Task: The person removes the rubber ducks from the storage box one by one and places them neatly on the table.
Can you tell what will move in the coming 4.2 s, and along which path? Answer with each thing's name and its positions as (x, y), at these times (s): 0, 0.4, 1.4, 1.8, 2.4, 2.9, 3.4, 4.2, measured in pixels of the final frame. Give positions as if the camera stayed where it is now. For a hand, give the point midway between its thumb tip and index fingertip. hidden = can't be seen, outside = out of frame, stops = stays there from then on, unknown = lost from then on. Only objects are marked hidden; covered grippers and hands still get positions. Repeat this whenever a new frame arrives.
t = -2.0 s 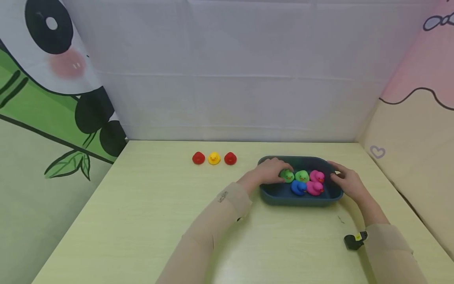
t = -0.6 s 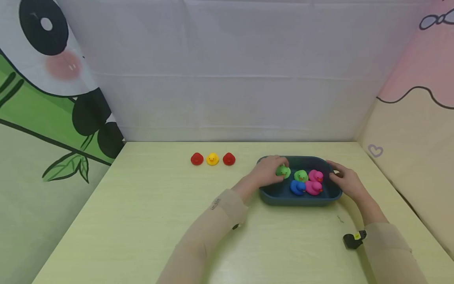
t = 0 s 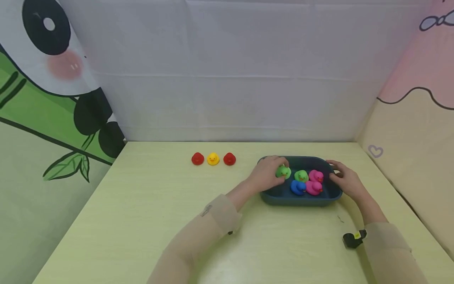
green rubber duck: (283, 171) (281, 171) (261, 166) (248, 162) (224, 157) (204, 153) (190, 151) (183, 153)
left hand: (280, 172) (277, 171) (257, 168) (243, 164) (217, 159) (198, 155) (183, 153) (177, 152)

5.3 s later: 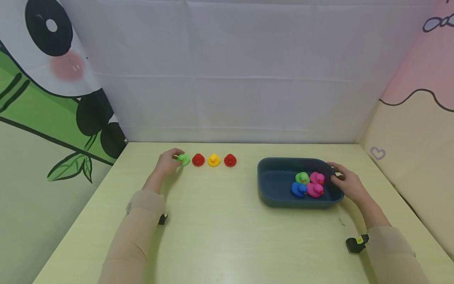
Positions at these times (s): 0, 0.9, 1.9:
left hand: (177, 157) (177, 149) (199, 145)

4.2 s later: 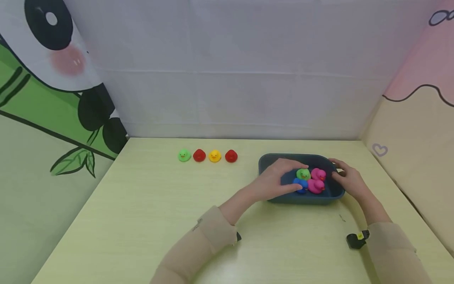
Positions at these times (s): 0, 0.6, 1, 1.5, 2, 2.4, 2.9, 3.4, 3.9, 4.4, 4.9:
blue rubber duck: (301, 185) (301, 185) (301, 185) (301, 185) (300, 185) (298, 185) (298, 184) (296, 182) (290, 178) (286, 176) (279, 172)
left hand: (297, 178) (300, 181) (300, 183) (299, 183) (299, 186) (297, 188) (296, 185) (294, 183) (288, 180) (285, 177) (277, 174)

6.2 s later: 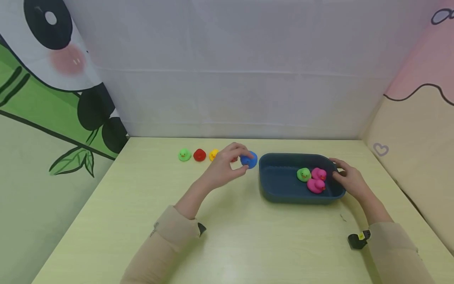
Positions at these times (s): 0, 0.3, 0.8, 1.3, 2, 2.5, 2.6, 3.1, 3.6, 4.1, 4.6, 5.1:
blue rubber duck: (249, 159) (241, 161) (235, 164) (233, 168) (233, 171) stops
left hand: (244, 163) (236, 164) (230, 167) (228, 168) (229, 171) (231, 170) (231, 169) (231, 167) (239, 166) (255, 169) (273, 171) (287, 173)

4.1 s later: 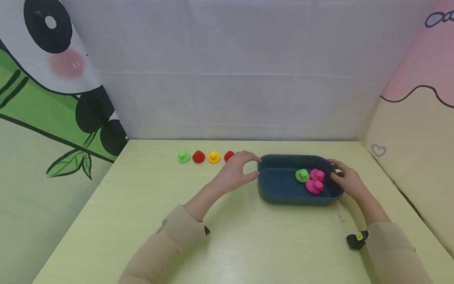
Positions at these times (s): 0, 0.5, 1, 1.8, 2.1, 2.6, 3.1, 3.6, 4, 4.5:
left hand: (253, 168) (271, 169) (285, 171) (299, 178) (299, 178) (302, 177) (302, 177) (298, 179) (296, 180) (294, 178)

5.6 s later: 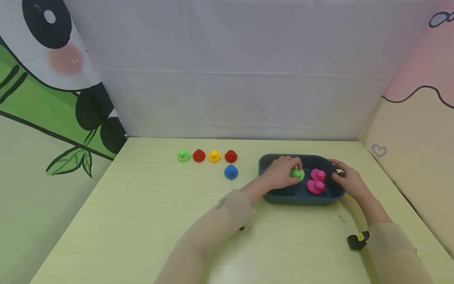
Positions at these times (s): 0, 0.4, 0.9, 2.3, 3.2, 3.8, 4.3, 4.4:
green rubber duck: (297, 174) (295, 173) (292, 171) (256, 160) (221, 162) (213, 168) (211, 171) (210, 172)
left hand: (292, 174) (291, 173) (288, 172) (249, 160) (215, 162) (209, 166) (206, 168) (206, 168)

